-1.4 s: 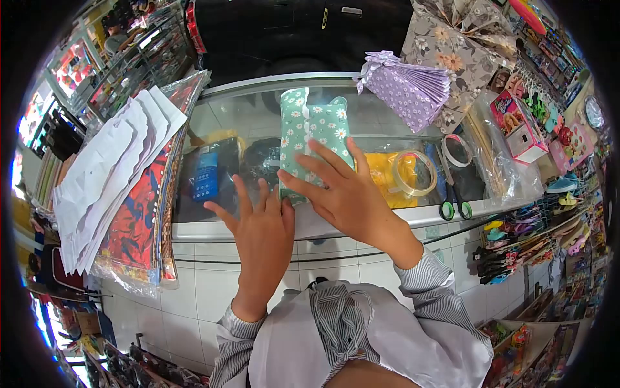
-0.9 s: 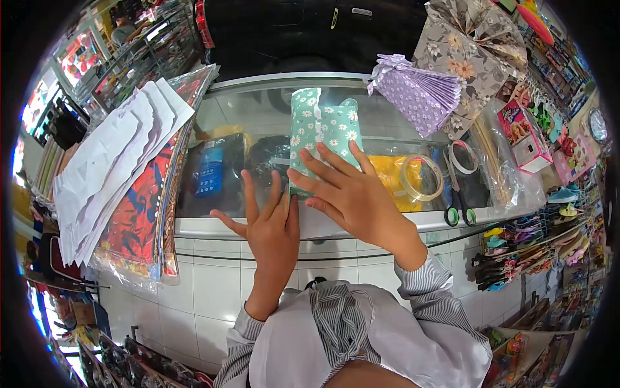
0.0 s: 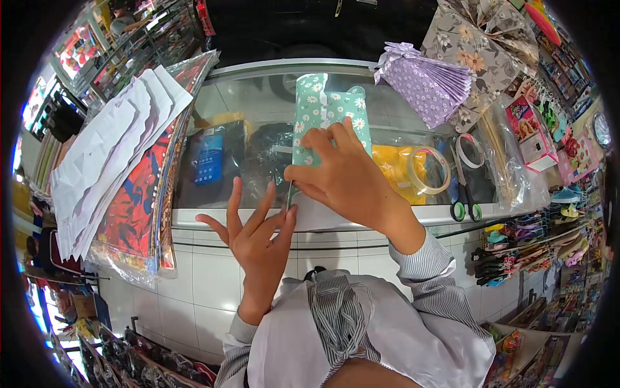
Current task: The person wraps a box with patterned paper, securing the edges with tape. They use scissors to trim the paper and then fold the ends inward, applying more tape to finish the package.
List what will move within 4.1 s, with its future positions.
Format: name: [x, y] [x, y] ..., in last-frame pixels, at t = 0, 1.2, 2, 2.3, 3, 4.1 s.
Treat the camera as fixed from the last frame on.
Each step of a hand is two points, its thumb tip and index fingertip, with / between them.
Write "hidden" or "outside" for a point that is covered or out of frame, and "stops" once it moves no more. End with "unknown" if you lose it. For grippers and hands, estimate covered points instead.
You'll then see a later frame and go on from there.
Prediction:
box wrapped in green daisy paper: [330, 130] [336, 141] [333, 139] [335, 138] [340, 138] [360, 134]
left hand: [289, 210]/[287, 219] [311, 188]/[320, 161] [318, 197]/[324, 174] [319, 186]/[320, 175] [328, 177]/[336, 152] [321, 170]/[359, 158]
right hand: [301, 186]/[294, 176] [335, 237]/[335, 218] [334, 196]/[341, 183] [352, 192]/[358, 170] [365, 198]/[376, 165] [367, 181]/[362, 164]

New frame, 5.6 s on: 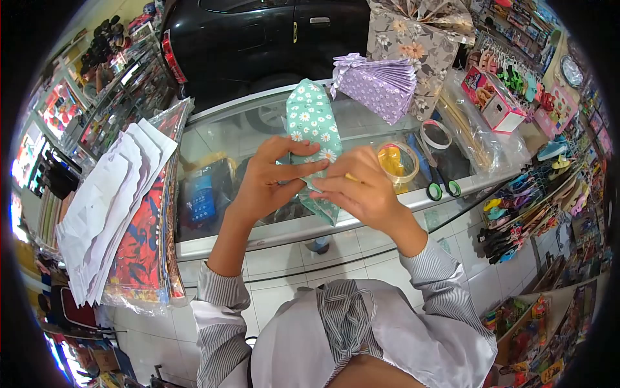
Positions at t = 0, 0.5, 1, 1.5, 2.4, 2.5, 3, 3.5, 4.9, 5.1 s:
box wrapped in green daisy paper: [314, 140] [313, 140] [308, 142] [279, 150] [294, 139] stops
left hand: [299, 182]/[323, 164] [300, 183]/[324, 167] [287, 182]/[310, 160] [264, 188]/[239, 159] [302, 183]/[306, 147] [298, 178]/[308, 147] [298, 178]/[310, 156] [297, 174]/[307, 159] [289, 181]/[302, 155] [286, 179]/[302, 160]
right hand: [322, 195]/[319, 180] [331, 179]/[328, 162] [321, 204]/[344, 145] [315, 185]/[331, 141] [326, 176]/[314, 154] [325, 177]/[315, 156] [323, 172]/[314, 158] [320, 189]/[313, 167] [326, 171]/[312, 160] [330, 172]/[315, 162]

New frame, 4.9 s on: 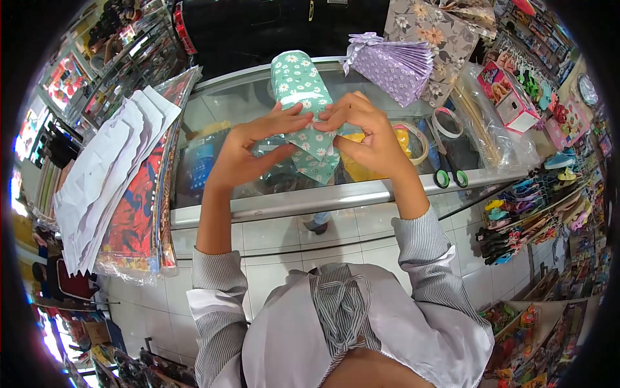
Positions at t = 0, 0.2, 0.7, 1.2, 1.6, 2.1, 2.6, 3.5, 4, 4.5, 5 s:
left hand: [293, 150]/[309, 123] [291, 147]/[309, 128] [293, 148]/[309, 131] [296, 147]/[310, 132] [299, 146]/[308, 131] [300, 147]/[309, 131] [298, 147]/[307, 134] [299, 145]/[306, 136] [303, 145]/[306, 131] [299, 146]/[300, 136] [302, 146]/[302, 130]
right hand: [333, 142]/[320, 129] [337, 144]/[323, 131] [334, 143]/[320, 128] [330, 146]/[320, 134] [328, 148]/[322, 134] [313, 164]/[326, 153] [322, 149]/[324, 131] [320, 154]/[305, 139] [320, 147]/[313, 130] [335, 136]/[330, 131] [335, 155]/[338, 146]

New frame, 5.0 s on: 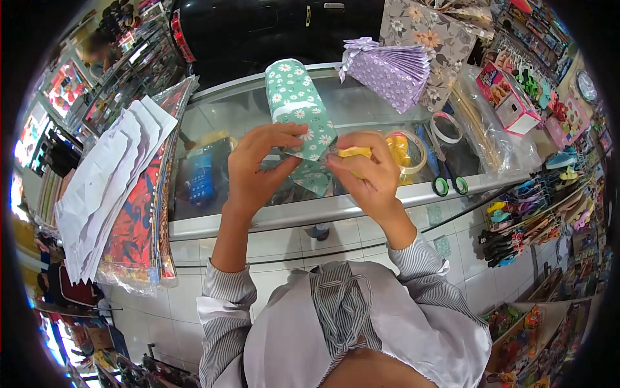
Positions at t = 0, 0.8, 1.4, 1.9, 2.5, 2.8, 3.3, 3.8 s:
left hand: [296, 158]/[295, 143] [307, 164]/[306, 147] [304, 160]/[308, 146] [311, 161]/[313, 142] [313, 166]/[315, 145] [315, 163]/[318, 147] [312, 155]/[319, 138] [312, 158]/[322, 146]
right hand: [329, 167]/[332, 159] [319, 160]/[319, 152] [315, 165]/[324, 152] [319, 168]/[330, 156] [328, 158]/[319, 152] [322, 156]/[322, 146] [317, 165]/[323, 151] [323, 156]/[327, 147]

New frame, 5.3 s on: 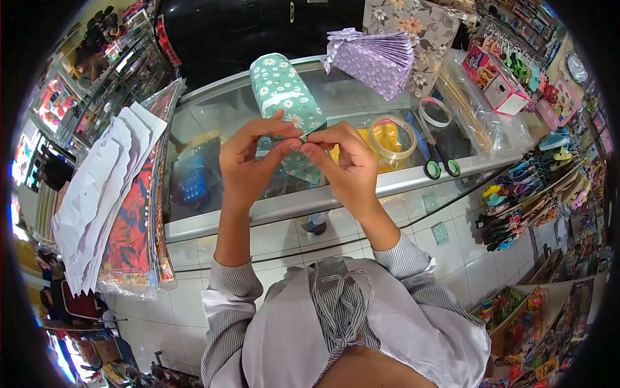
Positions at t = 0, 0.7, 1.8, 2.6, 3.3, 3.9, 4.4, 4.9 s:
left hand: [296, 142]/[289, 126] [298, 141]/[293, 132] [299, 132]/[294, 123] [300, 136]/[292, 131] [298, 126]/[296, 79] [297, 119]/[283, 76] [287, 124]/[271, 87] [293, 136]/[283, 100]
right hand: [301, 155]/[307, 140] [304, 148]/[309, 137] [305, 146]/[308, 137] [304, 146]/[308, 139] [298, 141]/[307, 133] [299, 134]/[307, 130] [299, 137]/[305, 133] [305, 134]/[313, 126]

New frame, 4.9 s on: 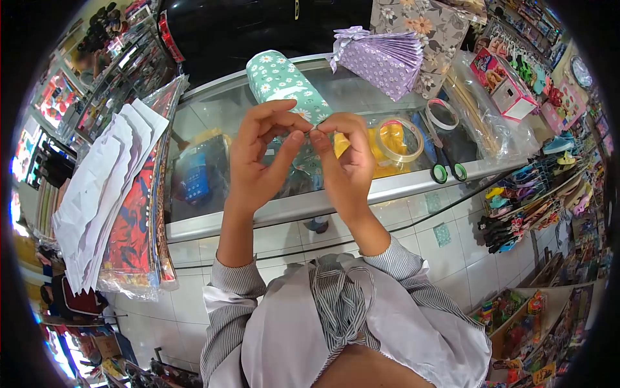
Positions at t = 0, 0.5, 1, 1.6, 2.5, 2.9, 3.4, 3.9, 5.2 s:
box wrapped in green daisy paper: [288, 98] [288, 100] [293, 100] [292, 102] [289, 102] [289, 101] [290, 101] [290, 100] [276, 103]
left hand: [299, 138]/[289, 101] [314, 129]/[296, 94] [309, 131]/[303, 108] [286, 147]/[305, 138] [282, 136]/[288, 115] [287, 145]/[290, 115] [275, 143]/[289, 123] [293, 137]/[298, 108] [290, 160]/[264, 113]
right hand: [311, 136]/[320, 127] [323, 133]/[321, 116] [320, 128]/[320, 118] [321, 142]/[318, 136] [318, 131]/[320, 119] [312, 144]/[319, 122] [304, 160]/[299, 121] [308, 142]/[304, 118] [299, 142]/[287, 135]

